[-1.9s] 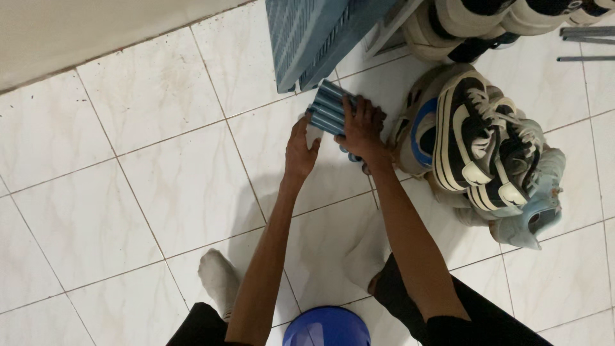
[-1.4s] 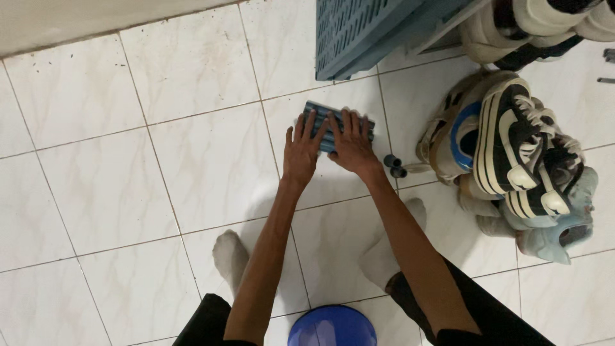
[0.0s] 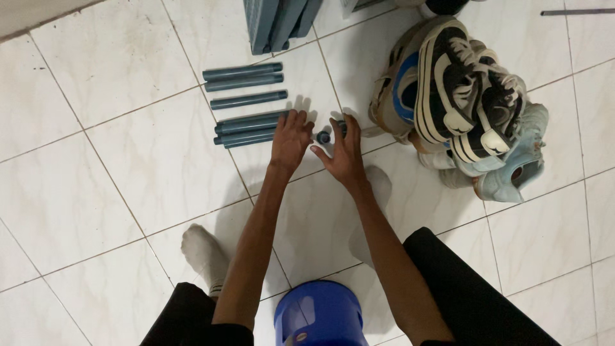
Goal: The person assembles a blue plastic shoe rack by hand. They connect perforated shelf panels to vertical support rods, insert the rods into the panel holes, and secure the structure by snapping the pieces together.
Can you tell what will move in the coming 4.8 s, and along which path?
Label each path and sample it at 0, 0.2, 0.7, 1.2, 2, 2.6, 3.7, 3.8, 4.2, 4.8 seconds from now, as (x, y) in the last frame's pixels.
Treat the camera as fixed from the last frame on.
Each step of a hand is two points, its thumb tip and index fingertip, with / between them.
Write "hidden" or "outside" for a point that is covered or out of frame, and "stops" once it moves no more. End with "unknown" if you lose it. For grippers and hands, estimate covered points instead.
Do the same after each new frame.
bundle of blue plastic rods: (253, 117) (248, 117) (249, 116) (254, 95) (259, 91) (225, 115) (151, 174) (149, 175) (146, 180) (132, 191)
pair of short blue rack feet: (330, 134) (325, 133) (322, 119) (312, 100) (287, 70) (237, 83) (120, 139) (121, 140) (126, 147) (122, 136)
left hand: (308, 136)/(309, 127) (308, 135)/(312, 126) (307, 141)/(306, 108) (281, 130)/(267, 68) (273, 118)/(269, 62) (242, 124)/(217, 80) (160, 169)/(105, 156) (158, 170)/(103, 159) (155, 174)/(96, 166) (139, 152)/(97, 139)
right hand: (313, 147)/(333, 120) (313, 150)/(321, 122) (316, 130)/(319, 115) (308, 109)/(319, 96) (283, 75)/(292, 64) (235, 89)/(236, 74) (123, 147)/(114, 133) (125, 148)/(113, 134) (126, 154)/(114, 142) (133, 152)/(109, 130)

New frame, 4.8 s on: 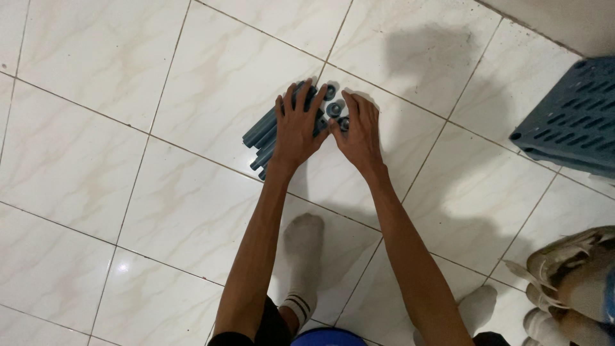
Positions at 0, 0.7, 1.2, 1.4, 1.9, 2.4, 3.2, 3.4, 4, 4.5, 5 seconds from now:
blue perforated shelf panel: (575, 111) (575, 111) (575, 111) (575, 111) (575, 111) (575, 111) (575, 111) outside outside outside outside
short blue rack foot wrapped in tape: (340, 100) (353, 102) (354, 104) (349, 103) (345, 99) (341, 96) stops
left hand: (334, 124)/(324, 86) (337, 132)/(334, 87) (342, 125)/(335, 80) (343, 125)/(339, 81) (391, 126)/(401, 94) (572, 187)/(609, 150) outside outside outside (603, 234)/outside (527, 252)/(542, 237)
right hand: (331, 120)/(343, 92) (358, 118)/(361, 98) (354, 113)/(358, 92) (360, 118)/(359, 88) (443, 119)/(450, 106) (613, 197)/(614, 192) outside outside outside outside outside

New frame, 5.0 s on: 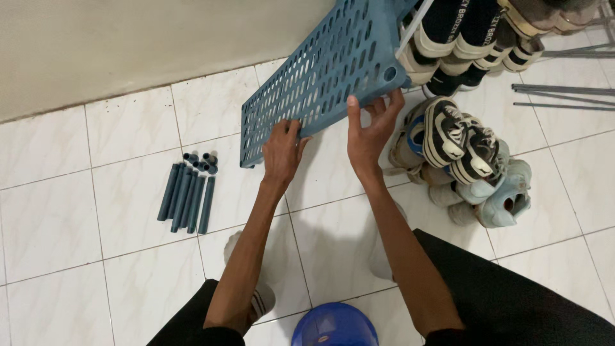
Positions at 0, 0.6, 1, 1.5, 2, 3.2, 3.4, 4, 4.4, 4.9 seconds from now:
blue perforated shelf panel: (319, 79) (312, 99) (307, 108) (315, 119) (310, 132) (314, 134) (318, 136) (323, 136) (328, 132) (328, 131)
short blue rack foot wrapped in tape: (210, 159) (210, 159) (210, 159) (210, 159) (210, 159) (210, 159) (210, 159) (210, 159) (204, 156) (208, 134)
left hand: (309, 137)/(299, 124) (295, 156)/(284, 142) (276, 160)/(264, 149) (296, 154)/(290, 140) (304, 142)/(303, 128) (276, 128)/(276, 113) (260, 126)/(258, 111) (198, 154)/(182, 146) (200, 155)/(191, 150) (197, 129)/(190, 131)
right hand: (352, 102)/(389, 82) (370, 116)/(382, 92) (351, 131)/(367, 110) (397, 123)/(410, 114) (405, 121)/(414, 114) (298, 131)/(293, 115) (272, 128)/(268, 112) (200, 125)/(204, 111) (201, 117)/(207, 107) (200, 115)/(207, 107)

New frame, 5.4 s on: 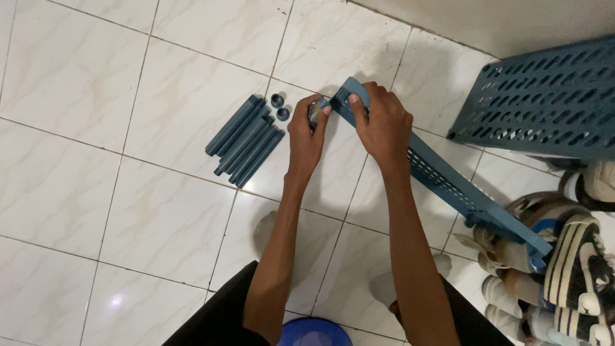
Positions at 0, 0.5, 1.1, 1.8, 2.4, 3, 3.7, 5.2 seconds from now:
blue perforated shelf panel: (438, 173) (440, 174) (440, 174) (439, 174) (441, 174) (440, 175) (440, 176) (449, 180)
short blue rack foot wrapped in tape: (318, 110) (329, 106) (330, 106) (330, 107) (335, 105) (334, 106) (335, 107) (339, 106)
left hand: (329, 107)/(321, 98) (338, 107)/(331, 96) (340, 106)/(332, 97) (341, 108)/(333, 97) (341, 108)/(333, 98) (343, 103)/(336, 104) (334, 91)/(343, 114) (345, 109)/(337, 113)

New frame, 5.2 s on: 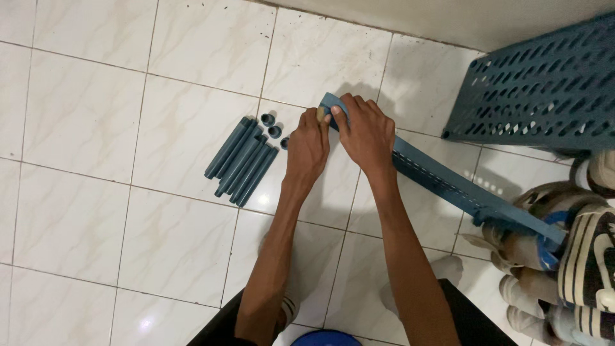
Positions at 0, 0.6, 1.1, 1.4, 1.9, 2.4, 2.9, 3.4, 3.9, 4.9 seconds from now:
blue perforated shelf panel: (435, 179) (431, 181) (428, 182) (429, 181) (436, 177) (444, 190) (430, 187) (416, 180) (410, 162) (410, 157)
short blue rack foot wrapped in tape: (322, 114) (312, 121) (313, 119) (312, 118) (320, 115) (330, 135) (320, 140) (310, 154) (308, 138) (315, 136)
short blue rack foot: (285, 143) (285, 145) (285, 146) (302, 156) (403, 179) (470, 199) (500, 215) (555, 251) (526, 231) (531, 213)
left hand: (325, 118)/(319, 122) (300, 109)/(312, 121) (287, 151)/(284, 137) (306, 156)/(295, 152) (414, 180)/(401, 166) (476, 201)/(463, 184) (500, 228)/(501, 205) (457, 194)/(468, 182) (524, 209)/(535, 194) (540, 197)/(529, 189)
right hand: (333, 107)/(341, 106) (330, 109)/(339, 107) (331, 109)/(339, 102) (337, 113)/(344, 104) (423, 160)/(428, 148) (455, 218)/(478, 189) (489, 219)/(503, 207) (531, 245)/(554, 238) (508, 226)/(506, 227) (523, 211)/(500, 212)

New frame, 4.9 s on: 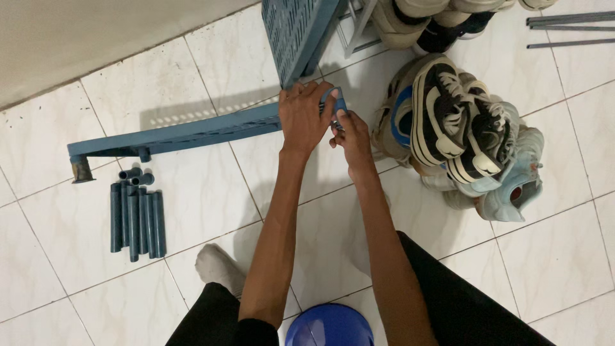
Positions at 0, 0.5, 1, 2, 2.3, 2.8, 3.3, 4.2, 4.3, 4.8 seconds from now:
blue perforated shelf panel: (207, 132) (206, 128) (203, 127) (227, 148) (223, 168) (228, 170) (214, 194) (209, 183) (214, 181) (237, 172)
short blue rack foot wrapped in tape: (81, 170) (78, 164) (71, 157) (102, 186) (107, 190) (115, 196) (109, 184) (87, 175) (96, 183) (127, 185)
short blue rack foot: (340, 109) (342, 109) (338, 107) (342, 138) (349, 153) (349, 153) (309, 165) (260, 141) (259, 137) (275, 150)
left hand: (334, 92)/(329, 91) (337, 93)/(330, 90) (324, 97)/(322, 87) (183, 159)/(174, 144) (119, 191)/(81, 178) (124, 210)/(98, 192) (103, 210)/(98, 200) (117, 204)/(126, 191) (118, 208)/(138, 196) (146, 199)/(141, 184)
right hand: (340, 110)/(333, 123) (336, 108)/(340, 112) (335, 106)/(335, 114) (254, 140)/(241, 126) (266, 142)/(257, 130) (271, 142)/(257, 131) (232, 163)/(224, 148) (178, 231)/(175, 220) (174, 222)/(175, 211) (176, 191)/(184, 185)

